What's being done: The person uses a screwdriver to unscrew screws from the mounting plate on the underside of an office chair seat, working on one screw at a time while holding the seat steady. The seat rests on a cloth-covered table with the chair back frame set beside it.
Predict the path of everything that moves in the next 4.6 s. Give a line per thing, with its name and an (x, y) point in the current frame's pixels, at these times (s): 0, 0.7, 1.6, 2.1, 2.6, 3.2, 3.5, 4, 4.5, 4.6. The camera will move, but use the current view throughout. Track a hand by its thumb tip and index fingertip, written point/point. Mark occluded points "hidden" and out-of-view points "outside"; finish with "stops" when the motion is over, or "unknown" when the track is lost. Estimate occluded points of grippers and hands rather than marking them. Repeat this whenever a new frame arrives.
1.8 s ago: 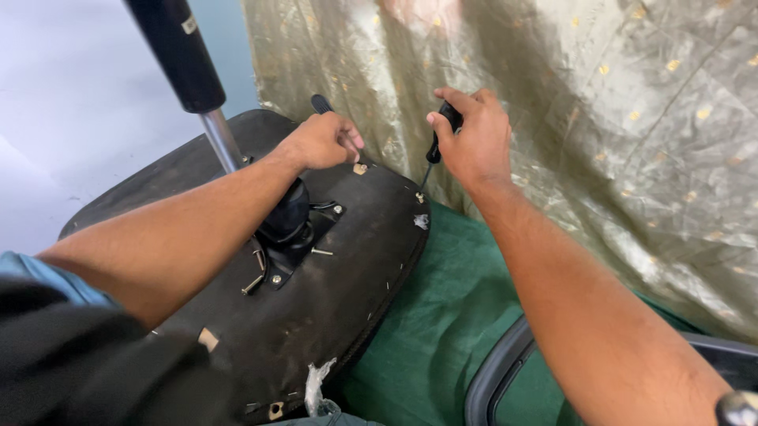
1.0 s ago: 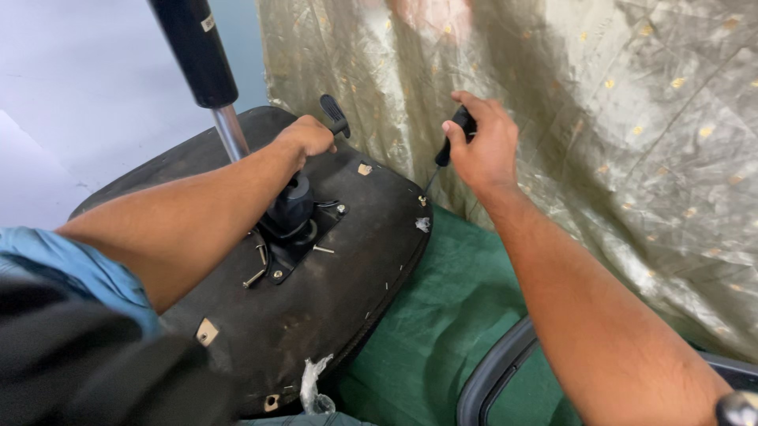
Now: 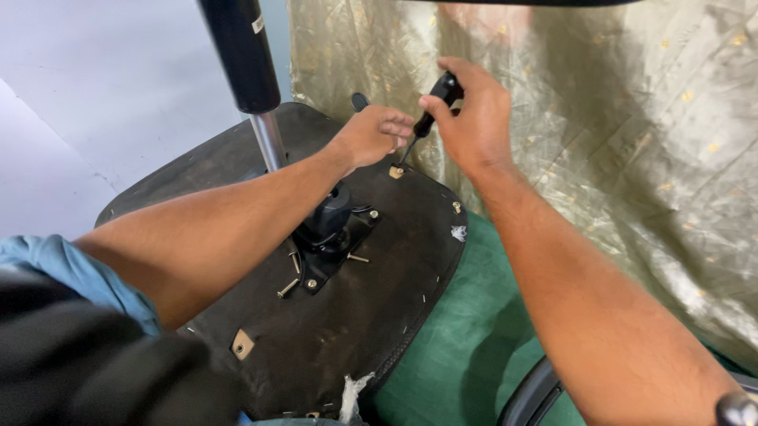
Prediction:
black-handled screwdriver: (430, 116) (415, 124) (415, 123) (419, 120) (419, 119) (417, 120) (416, 117) (416, 117) stops
left hand: (395, 141)/(410, 123) (393, 150)/(415, 133) (397, 148)/(415, 125) (394, 147)/(412, 119) (395, 147)/(411, 120) (394, 150)/(413, 122) (393, 153)/(410, 122) stops
right hand: (425, 99)/(445, 60) (408, 112)/(418, 73) (419, 99)/(417, 62) (425, 92)/(424, 68) (428, 93)/(426, 66) (420, 98)/(423, 78) (423, 92)/(420, 61) (423, 90)/(415, 62) (421, 96)/(415, 68) (417, 101)/(416, 79)

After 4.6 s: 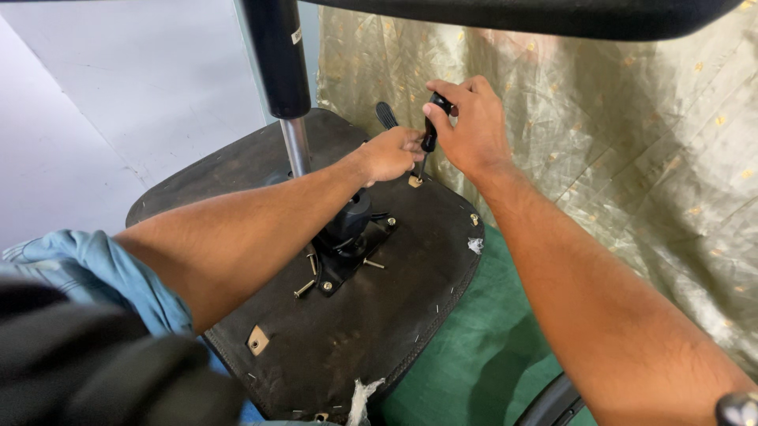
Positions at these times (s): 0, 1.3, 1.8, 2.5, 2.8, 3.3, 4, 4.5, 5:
right hand: (436, 112)/(435, 90) (440, 104)/(431, 79) (438, 112)/(435, 90) (441, 110)/(444, 87) (443, 116)/(440, 93) (439, 120)/(440, 98) (445, 110)/(441, 75) (440, 106)/(440, 72) (439, 105)/(432, 77)

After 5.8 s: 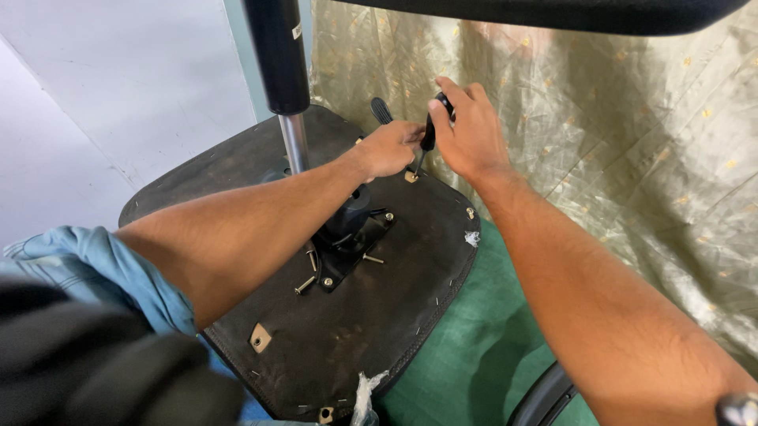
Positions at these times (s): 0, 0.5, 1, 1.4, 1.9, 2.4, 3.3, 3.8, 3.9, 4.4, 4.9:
black-handled screwdriver: (430, 133) (435, 134) (438, 135) (435, 137) (434, 135) (437, 126) (408, 154) stops
left hand: (407, 155)/(435, 130) (412, 151)/(428, 127) (409, 153)/(429, 128) (410, 155)/(432, 134) (414, 153)/(436, 146) (426, 158)/(428, 138) (406, 189)/(403, 173) (411, 188)/(400, 172) (412, 186)/(400, 171) (414, 182)/(399, 163) (419, 178)/(405, 153)
right hand: (438, 106)/(439, 80) (444, 109)/(439, 81) (449, 110)/(442, 77) (431, 116)/(440, 98) (433, 112)/(434, 97) (427, 99)/(444, 71) (398, 123)/(414, 100) (398, 125)/(412, 101) (401, 125)/(412, 99) (408, 129)/(407, 94) (410, 130)/(408, 98)

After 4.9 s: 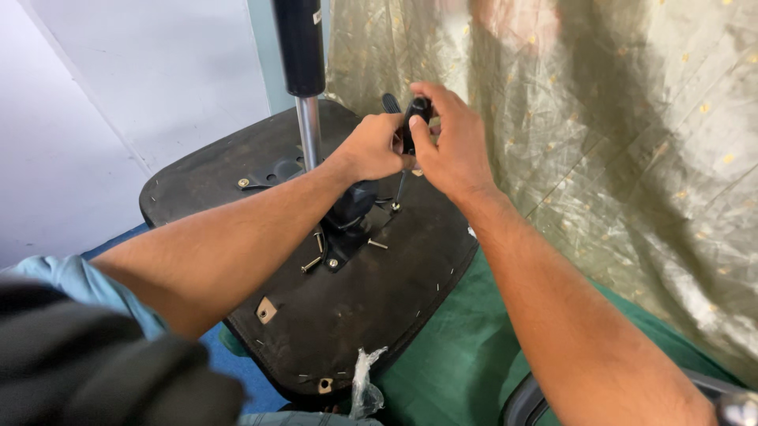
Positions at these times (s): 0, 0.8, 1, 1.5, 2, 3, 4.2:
left hand: (419, 167)/(407, 143) (423, 175)/(408, 148) (422, 175)/(414, 143) (421, 172)/(405, 151) (419, 165)/(401, 151) (419, 158)/(404, 145) (414, 163)/(413, 112)
right hand: (413, 117)/(412, 86) (428, 111)/(425, 84) (419, 115)/(420, 90) (411, 118)/(414, 92) (409, 118)/(418, 94) (406, 121)/(415, 92) (413, 126)/(415, 86)

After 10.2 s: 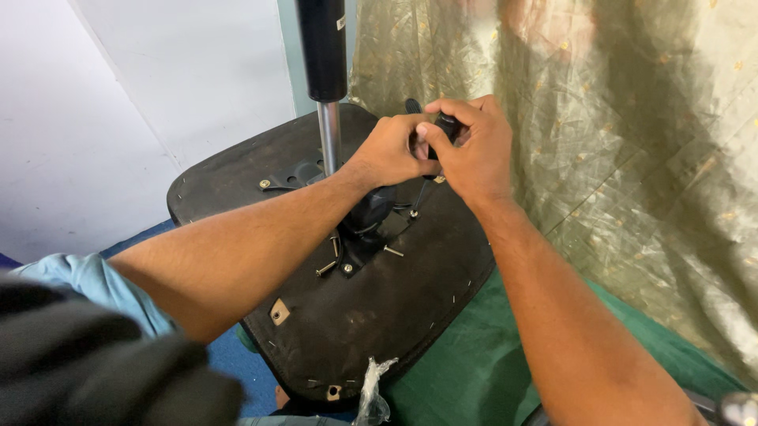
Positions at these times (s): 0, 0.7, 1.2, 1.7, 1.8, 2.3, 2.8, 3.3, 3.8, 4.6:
right hand: (427, 129)/(431, 106) (435, 121)/(434, 90) (434, 123)/(440, 94) (434, 121)/(438, 93) (435, 123)/(434, 91) (440, 121)/(438, 86) (435, 122)/(436, 88) (434, 123)/(434, 94) (434, 121)/(436, 93) (433, 121)/(435, 102)

